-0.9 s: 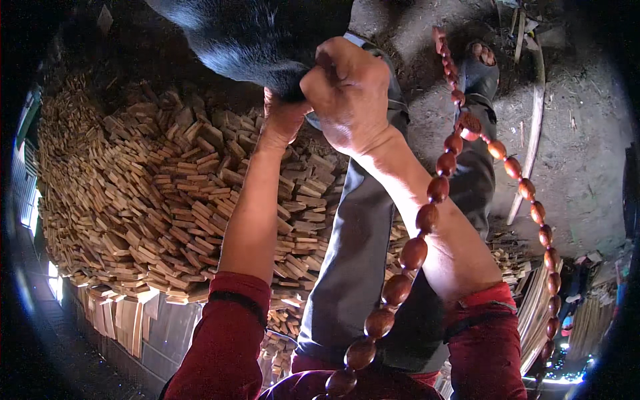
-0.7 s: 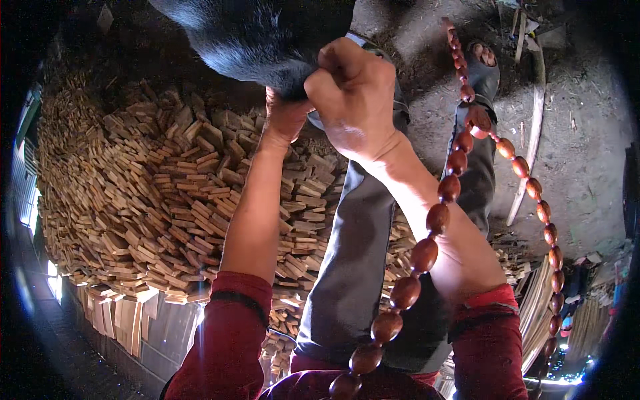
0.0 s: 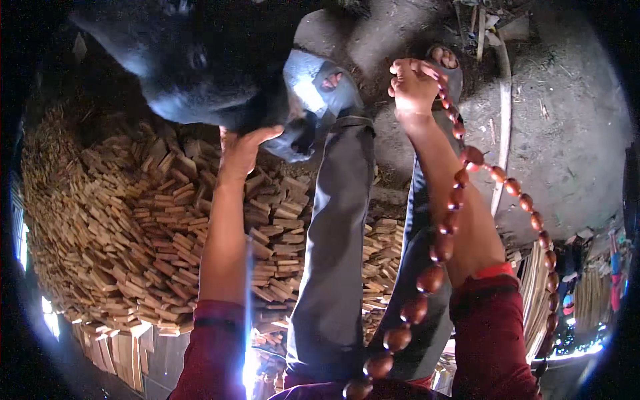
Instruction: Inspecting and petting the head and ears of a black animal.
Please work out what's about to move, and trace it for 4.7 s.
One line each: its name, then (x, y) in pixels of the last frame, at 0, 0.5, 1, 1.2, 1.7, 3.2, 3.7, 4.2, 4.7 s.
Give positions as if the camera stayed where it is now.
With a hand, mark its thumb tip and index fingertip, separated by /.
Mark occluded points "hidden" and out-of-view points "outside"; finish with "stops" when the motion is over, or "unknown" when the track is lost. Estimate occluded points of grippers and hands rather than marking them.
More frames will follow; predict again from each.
black animal: (205, 60) (219, 58) (244, 35) (238, 36) (256, 45) outside outside outside outside
left hand: (282, 128)/(268, 109) (280, 133)/(262, 106) (294, 120)/(298, 116) (296, 122)/(293, 109) (301, 123)/(292, 108) (356, 113)/(301, 88) (381, 163)/(348, 127) (299, 95)/(299, 84) (346, 154)/(312, 128)
right hand: (402, 64)/(403, 64) (420, 71)/(418, 74) (498, 150)/(495, 147) (495, 180)/(493, 177) (488, 144)/(487, 140) (318, 63)/(333, 44) (375, 68)/(395, 58) (321, 77)/(340, 70) (326, 84)/(336, 73)

